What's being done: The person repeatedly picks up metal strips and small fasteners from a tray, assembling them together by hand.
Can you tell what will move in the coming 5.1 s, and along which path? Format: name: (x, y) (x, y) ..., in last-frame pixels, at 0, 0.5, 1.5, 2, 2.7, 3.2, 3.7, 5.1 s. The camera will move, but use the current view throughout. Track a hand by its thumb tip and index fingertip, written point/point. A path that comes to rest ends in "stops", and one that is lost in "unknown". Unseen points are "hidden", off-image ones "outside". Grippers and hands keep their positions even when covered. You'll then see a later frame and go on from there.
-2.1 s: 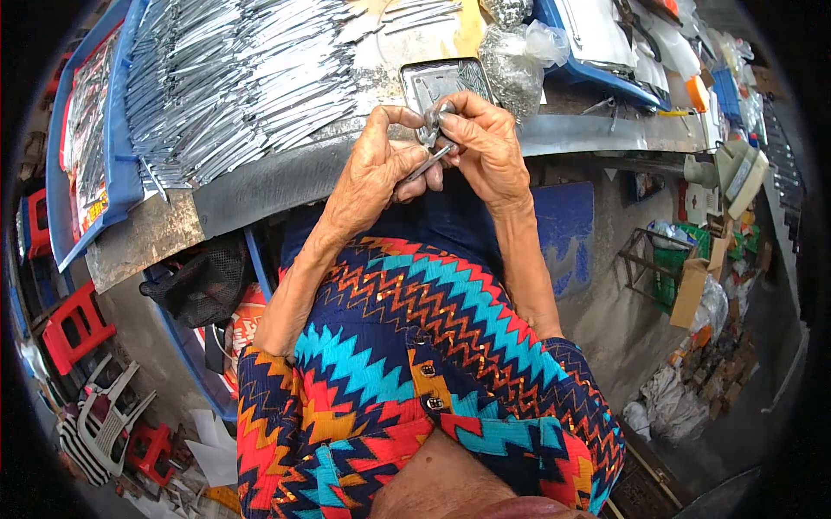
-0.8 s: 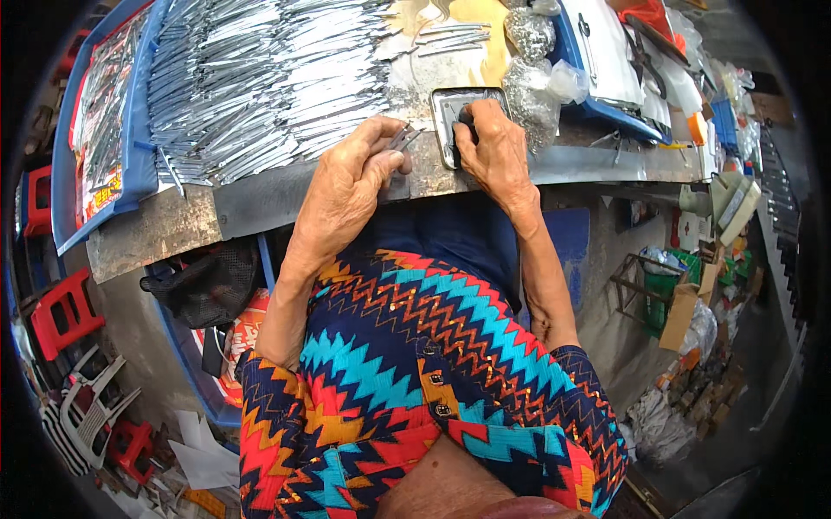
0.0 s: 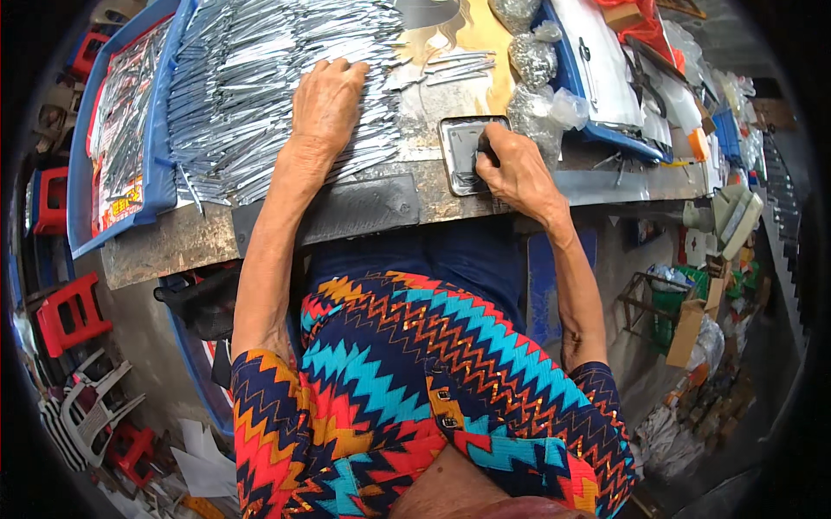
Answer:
thin silver metal strip: hidden hidden hidden hidden (440, 129) (456, 145) (463, 155) (474, 187)
left hand: (349, 89)/(361, 74) (447, 75)/(454, 64) (436, 90)/(456, 72) (438, 90)/(463, 68) (435, 103)/(418, 68) (472, 148)/(466, 130) (475, 158)/(470, 144) (464, 191)/(466, 178)
right hand: (484, 156)/(495, 150) (498, 175)/(504, 171) (490, 159)/(490, 156) (479, 162)/(481, 151) (484, 158)/(496, 156) (480, 163)/(485, 151) (482, 171)/(488, 161) (489, 176)/(491, 180)

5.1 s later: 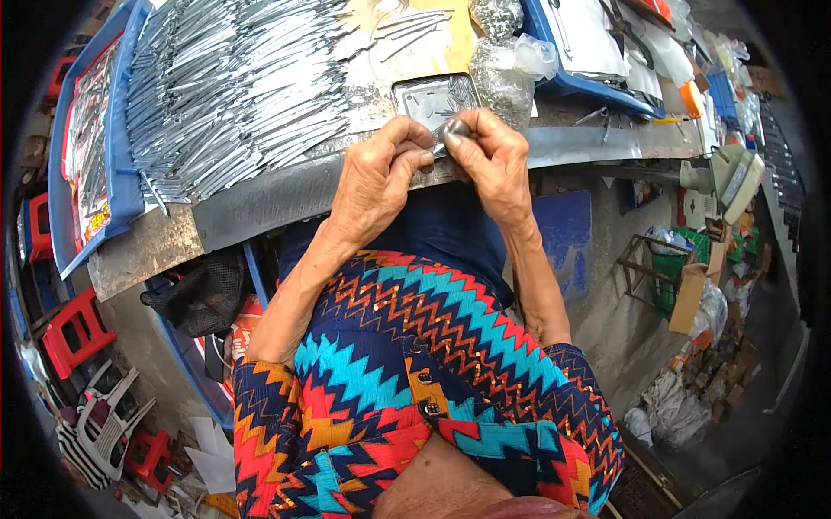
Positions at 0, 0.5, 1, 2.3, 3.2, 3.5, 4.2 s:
thin silver metal strip: (432, 151) (380, 124) hidden hidden hidden hidden hidden
thin silver metal strip: hidden hidden hidden (413, 80) (423, 126) (436, 157) (426, 185)
left hand: (421, 156)/(422, 142) (362, 131)/(368, 116) (291, 95)/(304, 82) (405, 91)/(417, 73) (416, 135)/(414, 136) (425, 163)/(421, 158) (413, 193)/(411, 185)
right hand: (448, 137)/(452, 141) (450, 127)/(451, 124) (425, 127)/(435, 122) (457, 100)/(456, 92) (446, 104)/(441, 106) (457, 143)/(454, 142) (449, 177)/(453, 173)

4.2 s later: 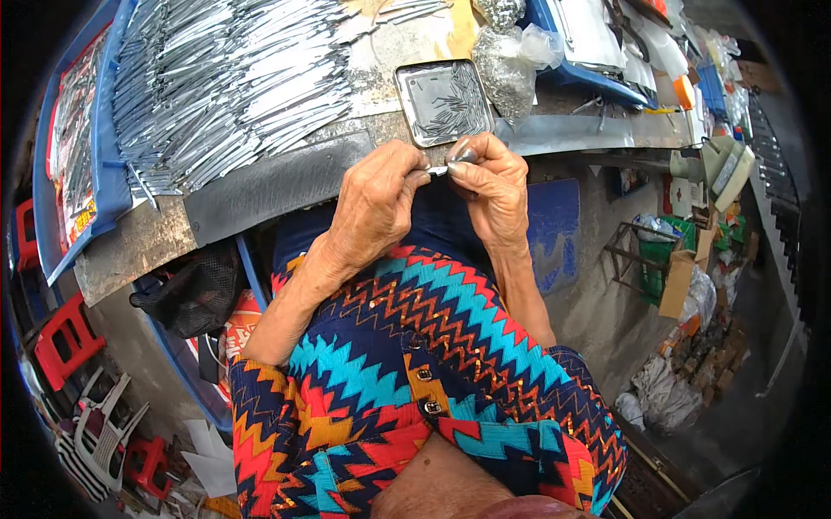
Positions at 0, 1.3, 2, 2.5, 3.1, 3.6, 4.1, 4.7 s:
thin silver metal strip: hidden hidden hidden (435, 70) (441, 111) (450, 143) (336, 80) hidden
left hand: (420, 179)/(418, 170) (396, 28)/(401, 17) (423, 31)/(425, 19) (429, 81)/(436, 76) (433, 121)/(439, 119) (439, 152)/(442, 149) (327, 81)/(329, 68) (279, 84)/(280, 72)
right hand: (458, 162)/(460, 158) (435, 129)/(441, 116) (465, 111)/(463, 101) (472, 89)/(468, 85) (471, 90)/(464, 83) (473, 130)/(470, 127) (455, 105)/(456, 101) (442, 120)/(443, 113)

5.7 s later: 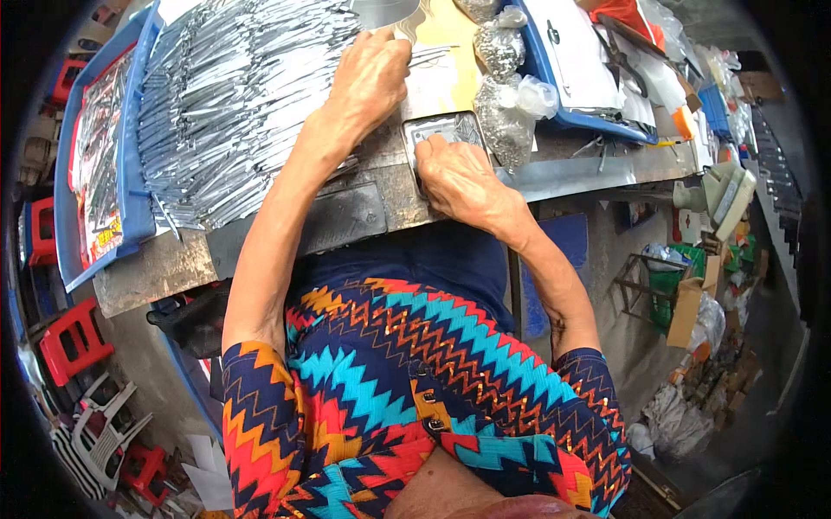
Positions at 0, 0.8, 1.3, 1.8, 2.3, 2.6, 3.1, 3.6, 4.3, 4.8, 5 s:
thin silver metal strip: hidden hidden (437, 163) (423, 162) (423, 170) (424, 177) (438, 205) (441, 232) (332, 145) hidden hidden
left hand: (401, 68)/(402, 59) (419, 87)/(419, 79) (425, 156)/(434, 145) (413, 183)/(415, 164) (412, 183)/(417, 176) (413, 187)/(417, 183) (419, 210)/(427, 211) (425, 235)/(433, 231) (323, 157)/(324, 145) (282, 101)/(281, 90) (282, 93)/(284, 79)
right hand: (436, 174)/(435, 160) (476, 147)/(474, 138) (471, 130)/(472, 122) (454, 130)/(446, 128) (451, 139)/(443, 137) (450, 151)/(440, 147) (457, 190)/(452, 188) (465, 220)/(466, 213) (438, 181)/(443, 177) (436, 174)/(445, 167) (436, 171)/(442, 162)

